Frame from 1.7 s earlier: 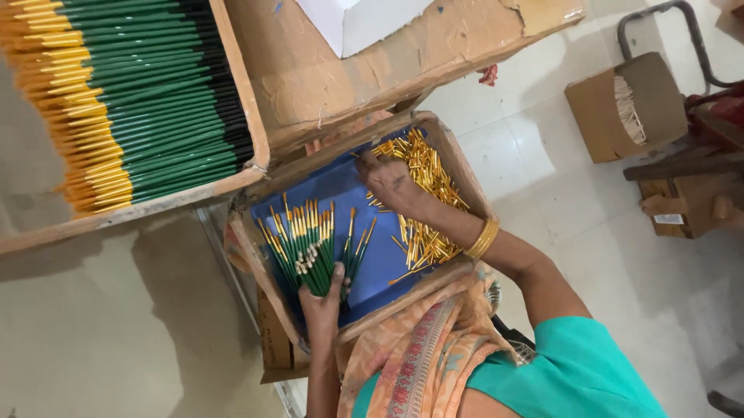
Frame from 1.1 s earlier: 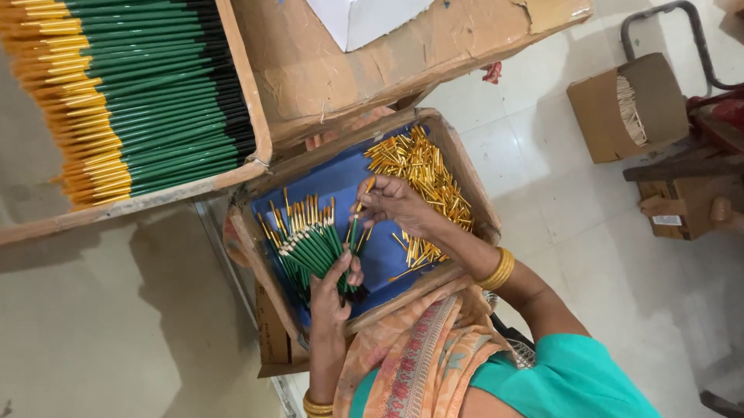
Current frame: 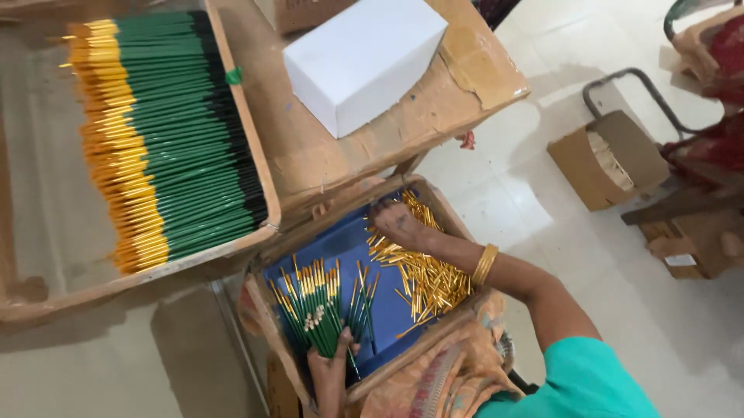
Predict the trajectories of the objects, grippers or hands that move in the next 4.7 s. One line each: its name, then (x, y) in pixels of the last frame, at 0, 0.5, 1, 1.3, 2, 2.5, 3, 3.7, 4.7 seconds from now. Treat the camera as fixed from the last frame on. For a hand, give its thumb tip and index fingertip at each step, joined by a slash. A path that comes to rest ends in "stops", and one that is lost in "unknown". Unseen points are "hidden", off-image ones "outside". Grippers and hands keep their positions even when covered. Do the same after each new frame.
bundle of green brush handles: (323, 333) (326, 333) (330, 325) (338, 329) (349, 323) (322, 355) (320, 346) (341, 343) (327, 341)
gold brush head: hidden hidden hidden hidden hidden hidden (344, 270) (363, 284) hidden
left hand: (346, 332)/(343, 327) (348, 330)/(345, 325) (359, 320)/(353, 312) (365, 327)/(365, 317) (373, 314)/(370, 307) (329, 341)/(321, 339) (348, 337)/(339, 329) (362, 334)/(357, 327) (352, 339)/(352, 336)
right hand: (373, 233)/(378, 226) (382, 230)/(379, 222) (382, 243)/(378, 238) (378, 257)/(376, 262) (373, 271)/(371, 276) (357, 291)/(338, 288) (347, 274)/(346, 268) (362, 292)/(364, 297) (371, 247)/(370, 236)

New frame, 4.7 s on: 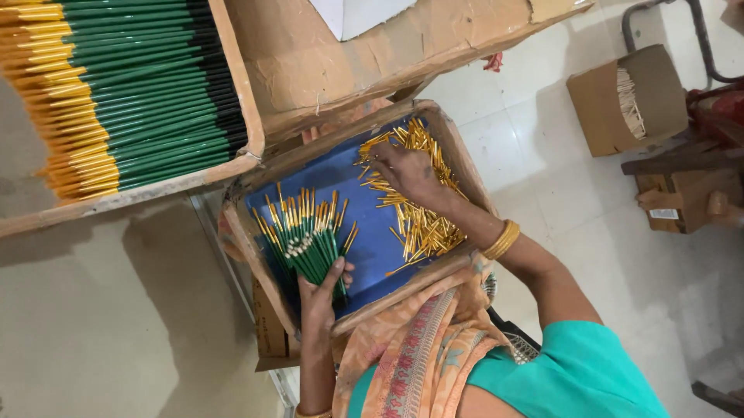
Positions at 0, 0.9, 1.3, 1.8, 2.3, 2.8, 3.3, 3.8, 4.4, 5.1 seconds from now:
bundle of green brush handles: (314, 260) (325, 250) (326, 249) (323, 255) (307, 257) (313, 256) (331, 264) (324, 250) (310, 239) (351, 257)
gold brush head: hidden (372, 201) (372, 204) (356, 207) hidden hidden hidden hidden hidden hidden
gold brush head: hidden hidden hidden hidden hidden (366, 191) (360, 209) hidden hidden hidden
left hand: (340, 261)/(340, 258) (355, 253)/(358, 248) (361, 249)/(360, 245) (350, 250)/(347, 250) (327, 253)/(321, 247) (344, 255)/(346, 244) (345, 257)/(338, 259) (352, 248)/(350, 236) (339, 247)/(339, 240) (358, 259)/(355, 252)
right hand: (373, 168)/(373, 156) (372, 199)/(370, 204) (367, 207)/(373, 212) (359, 225)/(361, 231) (373, 178)/(360, 153) (367, 188)/(365, 190) (361, 198)/(362, 195) (377, 178)/(382, 179) (366, 185)/(358, 186) (365, 205)/(366, 211)

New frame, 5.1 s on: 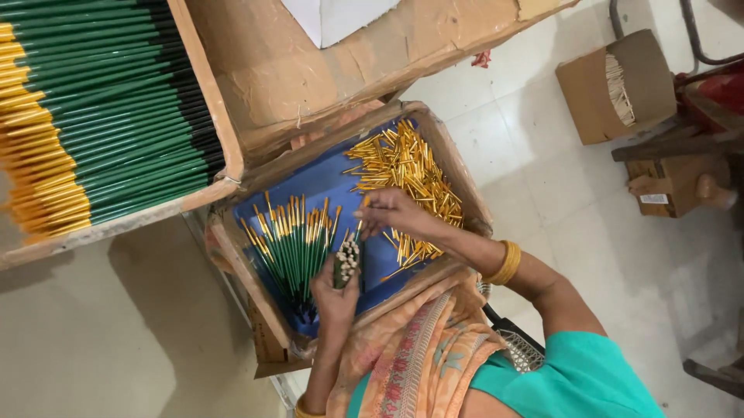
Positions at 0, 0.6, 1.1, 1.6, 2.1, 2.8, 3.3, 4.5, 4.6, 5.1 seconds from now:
bundle of green brush handles: (345, 264) (304, 265) (312, 263) (305, 279) (306, 259) (305, 264) (304, 246) (338, 268) (324, 277) (313, 256)
left hand: (353, 266)/(349, 259) (334, 262)/(330, 250) (347, 258)/(344, 250) (326, 277)/(326, 271) (337, 260)/(336, 249) (327, 264)/(325, 264) (335, 251)/(332, 237) (342, 281)/(335, 259) (336, 282)/(330, 265) (342, 259)/(340, 246)
right hand: (358, 212)/(360, 218) (345, 180)/(347, 176) (353, 207)/(353, 213) (360, 180)/(356, 172) (351, 200)/(348, 206) (355, 189)/(355, 180) (355, 188)/(352, 192) (383, 191)/(368, 174) (378, 188)/(367, 174) (360, 201)/(355, 203)

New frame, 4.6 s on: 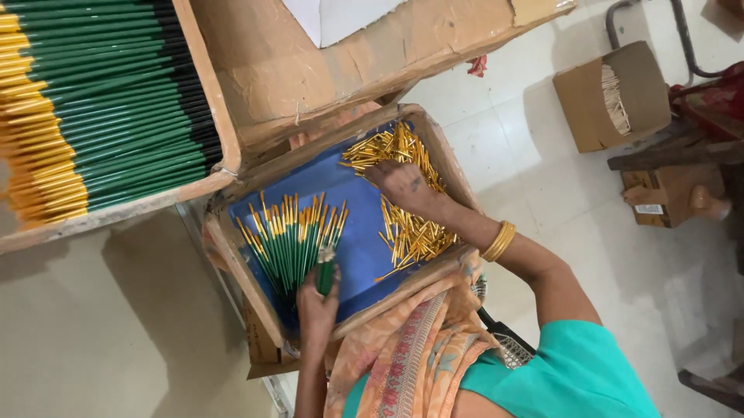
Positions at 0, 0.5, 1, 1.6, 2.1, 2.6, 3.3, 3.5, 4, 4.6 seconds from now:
bundle of green brush handles: (325, 273) (315, 250) (320, 249) (301, 273) (309, 258) (321, 264) (303, 237) (310, 229) (333, 239) (335, 259)
left hand: (337, 278)/(332, 262) (344, 254)/(342, 241) (349, 254)/(350, 246) (324, 271)/(321, 259) (339, 260)/(340, 249) (336, 261)/(332, 257) (326, 245)/(327, 227) (335, 235)/(339, 225) (359, 248)/(361, 236) (339, 262)/(333, 241)
right hand: (380, 185)/(369, 170) (362, 195)/(357, 198) (363, 204)/(363, 208) (364, 205)/(359, 195) (361, 194)/(360, 202) (363, 204)/(369, 202) (382, 194)/(377, 184) (387, 192)/(382, 192) (395, 189)/(390, 193) (358, 200)/(371, 199)

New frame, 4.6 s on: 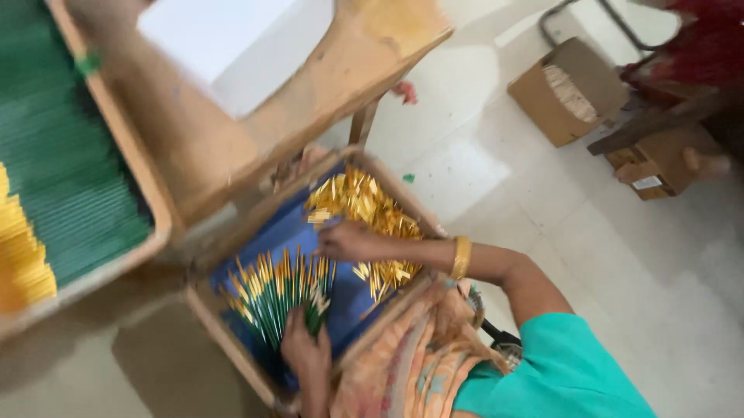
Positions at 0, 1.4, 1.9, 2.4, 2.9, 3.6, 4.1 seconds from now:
bundle of green brush handles: (313, 316) (318, 317) (287, 322) (294, 313) (314, 313) (283, 321) (290, 314)
gold brush head: hidden hidden hidden hidden hidden (300, 239) (312, 257)
left hand: (318, 317)/(304, 301) (322, 317)/(316, 309) (310, 314)/(302, 300) (319, 308)/(321, 298) (329, 307)/(322, 297) (305, 312)/(305, 308) (318, 306)/(317, 296)
right hand: (317, 255)/(329, 250) (319, 264)/(324, 262) (311, 249)/(303, 238) (318, 249)/(319, 255) (321, 262)/(324, 268) (304, 254)/(301, 247) (311, 260)/(314, 262)

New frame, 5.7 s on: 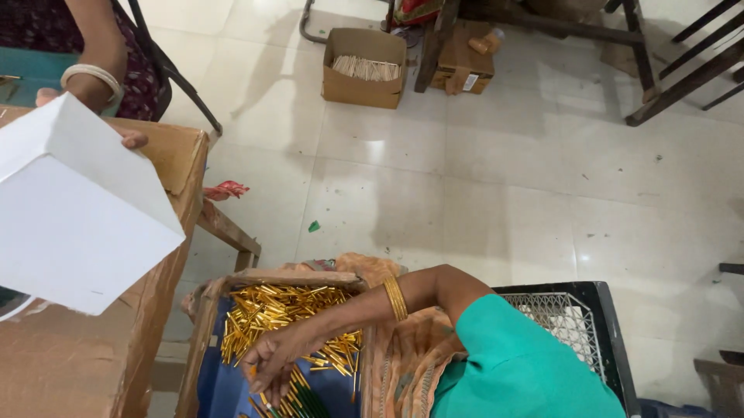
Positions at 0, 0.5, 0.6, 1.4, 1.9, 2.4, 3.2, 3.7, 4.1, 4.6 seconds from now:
gold brush head: hidden hidden hidden (220, 405) outside hidden hidden hidden hidden hidden
right hand: (258, 388)/(261, 391) (267, 395)/(279, 392) (263, 391)/(271, 378) (218, 407)/(223, 404) outside/(245, 417) (216, 387)/(203, 388) outside (211, 391)/(194, 396) outside outside

